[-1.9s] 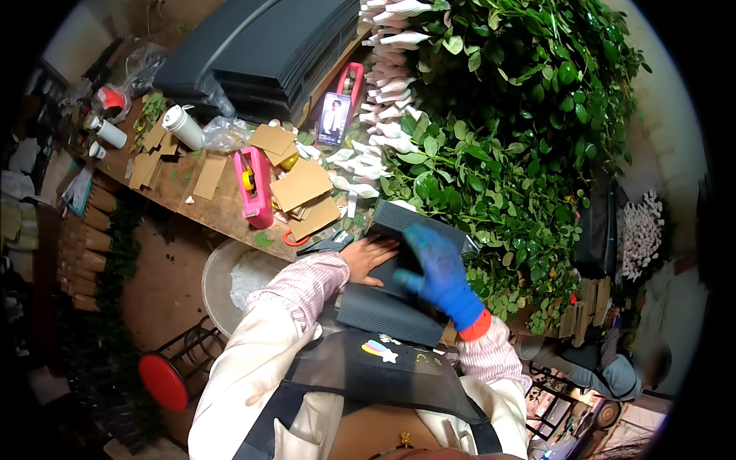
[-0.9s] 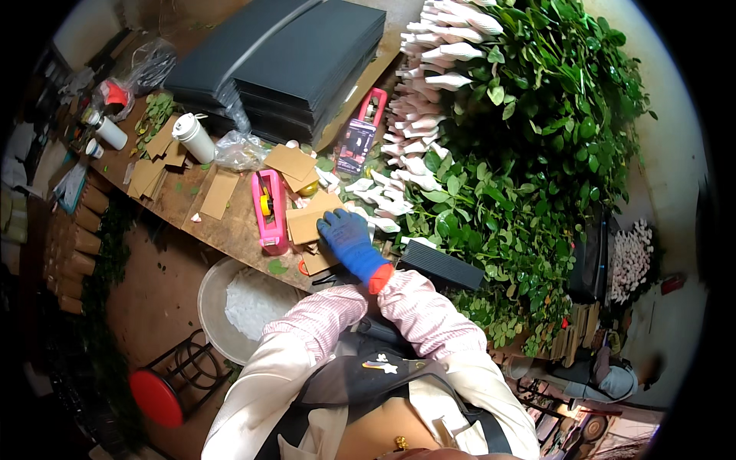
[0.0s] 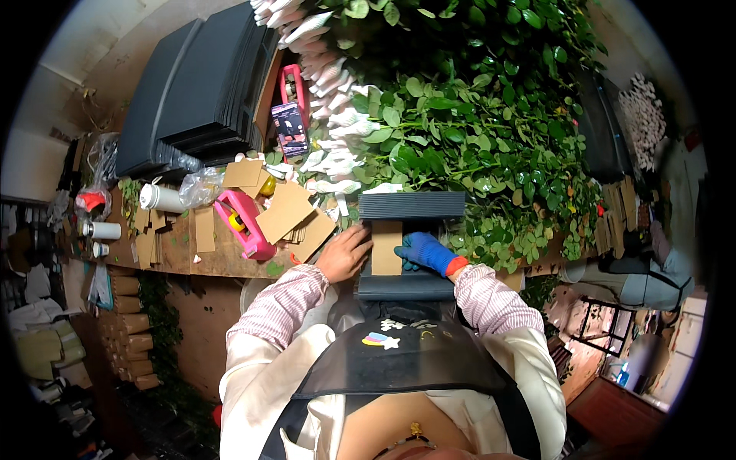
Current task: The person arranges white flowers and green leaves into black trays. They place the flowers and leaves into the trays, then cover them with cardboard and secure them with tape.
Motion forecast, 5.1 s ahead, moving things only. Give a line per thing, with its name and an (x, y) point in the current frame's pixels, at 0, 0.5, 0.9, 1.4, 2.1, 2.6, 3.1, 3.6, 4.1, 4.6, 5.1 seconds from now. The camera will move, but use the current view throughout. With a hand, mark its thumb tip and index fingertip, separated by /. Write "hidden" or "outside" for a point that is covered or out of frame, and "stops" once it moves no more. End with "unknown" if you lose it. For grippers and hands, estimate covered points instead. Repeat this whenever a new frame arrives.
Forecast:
leafy white rose stem: hidden hidden hidden (425, 110) (442, 261) (446, 260) stops
leafy white rose stem: hidden hidden hidden hidden hidden hidden hidden (436, 160) (441, 83) (440, 133) hidden
leafy white rose stem: hidden hidden hidden hidden hidden hidden hidden hidden hidden (432, 150) (444, 108)
left hand: (365, 257)/(371, 240) (376, 270)/(382, 253) (376, 270)/(382, 253) (377, 268)/(383, 250) (379, 275)/(384, 261) (376, 279)/(379, 265) stops
right hand: (395, 251)/(402, 256) (458, 175)/(454, 156) (457, 184)/(455, 182) (472, 123)/(470, 109) (475, 258)/(467, 250) (455, 112)/(454, 104) (452, 157)/(457, 118) (465, 165)/(462, 153) (490, 90)/(483, 73) (466, 158)/(465, 145) (496, 124)/(486, 112)

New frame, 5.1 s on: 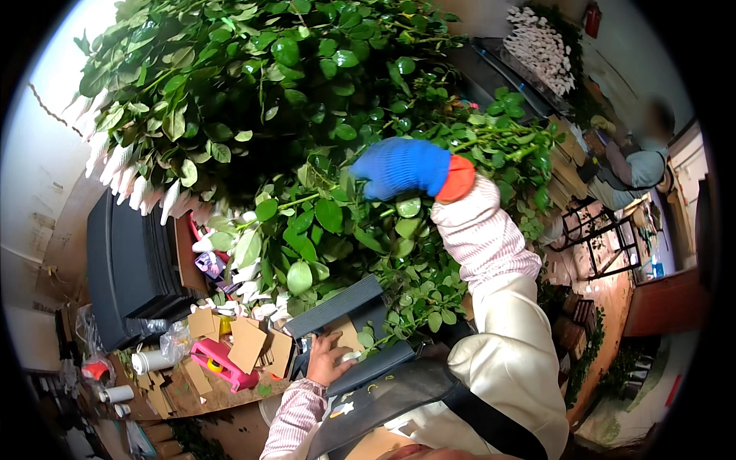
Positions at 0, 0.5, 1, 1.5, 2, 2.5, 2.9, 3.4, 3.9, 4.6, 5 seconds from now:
leafy white rose stem: (322, 198) (326, 212) (347, 240) hidden hidden hidden hidden hidden hidden hidden hidden
leafy white rose stem: hidden hidden (353, 226) (315, 190) (333, 217) (336, 198) hidden hidden hidden hidden hidden
leafy white rose stem: hidden hidden hidden hidden hidden (338, 178) (313, 197) (394, 321) (403, 318) stops
leafy white rose stem: hidden hidden hidden hidden hidden hidden hidden hidden (356, 219) (332, 183) (348, 209)
left hand: (354, 364)/(351, 351) (354, 363)/(351, 351) (355, 361)/(352, 349) (353, 357)/(349, 345) (354, 354)/(350, 344) (354, 356)/(350, 347) (354, 356)/(349, 347) (355, 358)/(341, 332) (349, 348)/(346, 337) stops
right hand: (372, 189)/(361, 179) (368, 193)/(363, 187) (387, 229)/(385, 225) (358, 164)/(352, 153) (387, 176)/(376, 163) (378, 173)/(370, 158) (348, 191)/(343, 177) (425, 295)/(416, 288) (387, 228)/(376, 220) (361, 191)/(355, 182) (383, 208)/(375, 196)

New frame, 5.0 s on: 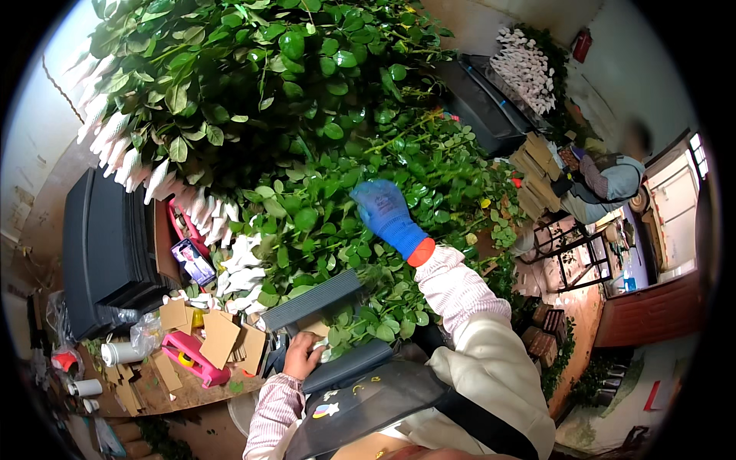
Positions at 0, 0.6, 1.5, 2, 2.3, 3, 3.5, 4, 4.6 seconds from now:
leafy white rose stem: hidden (338, 274) (321, 229) (299, 172) (302, 182) (376, 299) stops
tangled pair of white rose stems: hidden hidden hidden hidden hidden hidden (336, 218) (362, 212) (337, 173)
left hand: (323, 349)/(320, 339) (323, 349)/(319, 340) (320, 348)/(316, 338) (319, 347)/(316, 338) (321, 347)/(319, 338) (320, 342)/(302, 319) (318, 337)/(315, 324) (318, 335)/(314, 326) (323, 332)/(317, 327)
right hand: (363, 207)/(356, 195) (366, 270)/(373, 264) (343, 242)/(339, 216) (338, 190)/(333, 183) (350, 182)/(342, 169) (415, 277)/(404, 277) (356, 221)/(355, 212) (405, 201)/(392, 189) (395, 159)/(383, 147)

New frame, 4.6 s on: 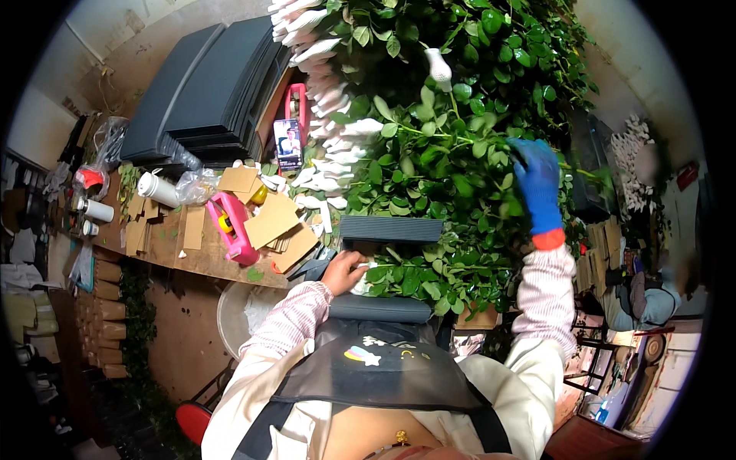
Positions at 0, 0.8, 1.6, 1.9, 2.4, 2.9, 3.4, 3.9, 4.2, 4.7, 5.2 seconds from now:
tangled pair of white rose stems: (466, 138) (481, 102) (465, 122) (450, 128) (439, 125) stops
leafy white rose stem: hidden hidden hidden hidden (427, 195) (460, 176) (432, 262) (425, 269) (429, 277) (429, 266) hidden
leafy white rose stem: hidden hidden hidden hidden hidden hidden hidden hidden (447, 150) (444, 158) (434, 255)
left hand: (366, 270)/(364, 263) (367, 269)/(366, 260) (369, 271)/(369, 263) (369, 271)/(369, 262) (364, 271)/(361, 263) (362, 272)/(360, 264) (360, 273)/(353, 246) (358, 272)/(352, 257) (358, 272)/(350, 256) (365, 271)/(360, 252) (370, 267)/(364, 253)
right hand: (517, 154)/(513, 139) (536, 130)/(539, 111) (515, 171)/(520, 144) (512, 142)/(502, 109) (452, 214)/(456, 200) (515, 198)/(509, 174) (483, 261)/(478, 249) (476, 254)/(477, 248) (457, 132)/(458, 122) (501, 167)/(496, 152) (458, 264)/(458, 251)

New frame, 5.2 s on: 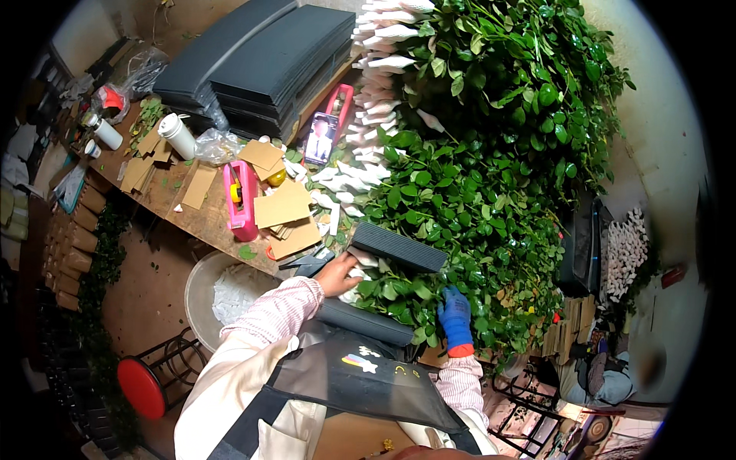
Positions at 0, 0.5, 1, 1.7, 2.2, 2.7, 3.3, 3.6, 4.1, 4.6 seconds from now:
leafy white rose stem: (423, 285) (432, 283) (436, 292) (437, 294) hidden hidden hidden hidden hidden hidden
white mesh bud sleeves: (359, 274) (357, 272) (356, 274) (346, 263) (330, 263) (337, 268) (342, 283) (314, 270) (333, 288) (330, 292)
left hand: (360, 279)/(358, 264) (361, 278)/(358, 262) (354, 255)/(351, 259) (355, 261)/(349, 261) (340, 262)/(330, 262) (343, 262)/(339, 266) (350, 284)/(340, 284) (319, 268)/(313, 272) (341, 295)/(332, 292) (334, 285)/(329, 289)
right hand: (443, 300)/(446, 287) (384, 277)/(390, 264) (382, 283)/(389, 266) (384, 284)/(388, 265) (375, 289)/(387, 267) (377, 290)/(390, 270) (373, 296)/(389, 272) (374, 297)/(389, 274) (361, 306)/(366, 299) (364, 304)/(366, 300)

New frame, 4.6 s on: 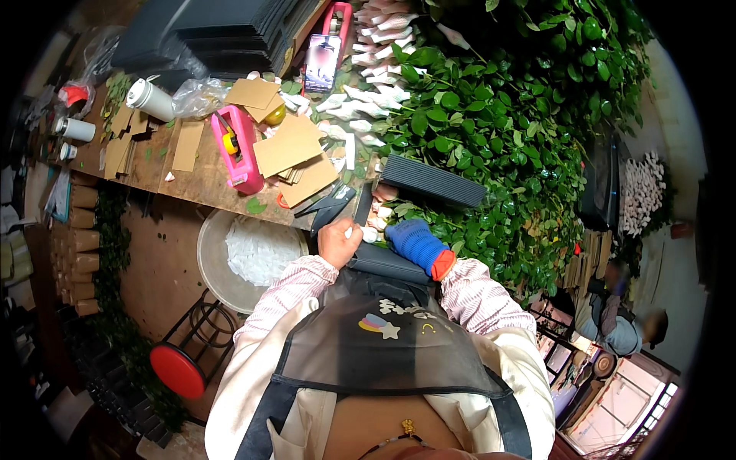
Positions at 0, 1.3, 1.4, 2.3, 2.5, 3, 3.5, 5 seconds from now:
white mesh bud sleeves: (354, 233) (259, 258) hidden hidden hidden hidden hidden hidden
left hand: (358, 226)/(353, 230) (270, 256)/(262, 258) (267, 269)/(255, 268) (377, 241)/(365, 193) (374, 241)/(368, 195) (371, 242)/(370, 197) (377, 230)/(371, 201) (383, 213)/(372, 195)
right hand: (391, 242)/(393, 236) (392, 243)/(393, 241) (392, 241)/(393, 240) (389, 241)/(395, 240) (394, 243)/(399, 236) (384, 232)/(387, 222) (387, 221)/(390, 211) (389, 214)/(394, 207)

